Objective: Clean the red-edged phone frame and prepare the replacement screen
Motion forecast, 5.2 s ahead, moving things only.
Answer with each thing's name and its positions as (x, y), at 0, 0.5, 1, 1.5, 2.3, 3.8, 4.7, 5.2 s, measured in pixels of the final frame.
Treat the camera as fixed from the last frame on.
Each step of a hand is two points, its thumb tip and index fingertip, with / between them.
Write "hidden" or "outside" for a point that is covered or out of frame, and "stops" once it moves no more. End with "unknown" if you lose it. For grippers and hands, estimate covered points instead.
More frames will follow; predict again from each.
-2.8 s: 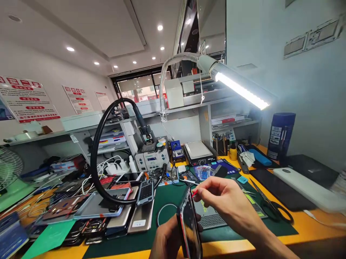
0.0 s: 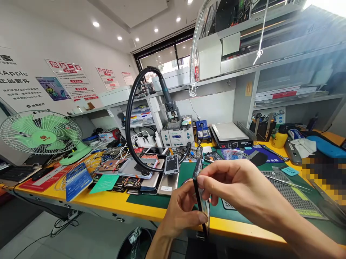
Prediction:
phone frame: (202, 199) (202, 200) (204, 200) (203, 200) (208, 202) (209, 206) (207, 210) (194, 195)
thin red adhesive liner strips: hidden hidden hidden hidden hidden hidden (207, 195) (286, 219)
left hand: (211, 221)/(208, 195) (211, 226)/(206, 201) (212, 227)/(208, 202) (212, 222)/(209, 187) (217, 225)/(215, 193) (215, 228)/(213, 195) (204, 218)/(215, 197) (182, 190)/(203, 178)
right hand: (197, 180)/(198, 190) (198, 183)/(199, 196) (200, 182)/(197, 194) (205, 184)/(203, 198) (211, 183)/(209, 194) (211, 188)/(211, 198) (219, 189)/(223, 194) (263, 182)/(274, 189)

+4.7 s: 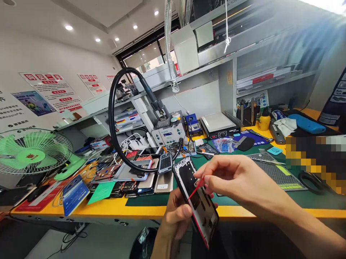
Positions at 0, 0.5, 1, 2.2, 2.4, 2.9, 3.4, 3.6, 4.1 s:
phone frame: (196, 201) (183, 189) (177, 187) (179, 188) (177, 186) (162, 199) (154, 213) (160, 215) (182, 202)
thin red adhesive liner strips: (197, 187) (270, 196) (225, 177) (225, 177) (225, 177) (224, 177) (187, 154) (186, 169) (186, 169)
left hand: (191, 210)/(203, 188) (170, 186)/(191, 172) (163, 184)/(184, 170) (165, 186)/(185, 171) (167, 186)/(179, 169) (150, 199)/(161, 177) (136, 222)/(155, 195) (144, 223)/(163, 196) (174, 213)/(183, 188)
right hand: (202, 180)/(205, 185) (243, 166)/(254, 171) (218, 159)/(215, 152) (226, 153)/(227, 152) (238, 156)/(240, 159) (220, 174)/(231, 178) (184, 155)/(187, 154) (184, 153)/(186, 151) (202, 242)/(196, 178)

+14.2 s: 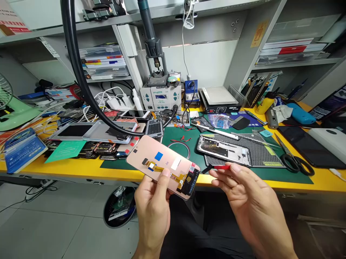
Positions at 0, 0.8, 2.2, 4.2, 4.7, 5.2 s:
replacement screen with copper-colored back: (163, 166) (86, 188) (83, 202) hidden hidden hidden
black tape strip with red pull tab: (217, 168) (202, 151) (166, 133) (158, 120) hidden hidden
left hand: (168, 166)/(169, 162) (109, 185)/(97, 177) (85, 196)/(87, 198) unknown
right hand: (231, 164)/(226, 166) (211, 143)/(205, 147) (169, 124)/(168, 127) (156, 123)/(158, 119) (155, 126)/(158, 124) (152, 125)/(154, 122)

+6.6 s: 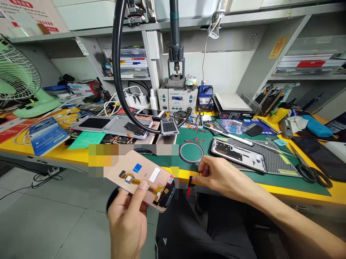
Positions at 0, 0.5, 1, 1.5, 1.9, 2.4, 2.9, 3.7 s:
replacement screen with copper-colored back: (141, 181) (156, 179) (179, 186) (178, 192) (175, 181) (195, 241) (195, 241) (192, 219)
left hand: (146, 178)/(140, 168) (158, 178)/(159, 170) (170, 199)/(182, 181) (170, 199)/(188, 177) (177, 194)/(183, 185) (209, 252)/(222, 247) (188, 232)/(211, 222) (180, 199)/(191, 186)
right hand: (197, 177)/(203, 175) (198, 171)/(198, 162) (199, 196)/(194, 197) (204, 210)/(199, 212) (201, 206)/(197, 207) (221, 207)/(208, 200) (221, 203)/(206, 189) (231, 254)/(204, 232)

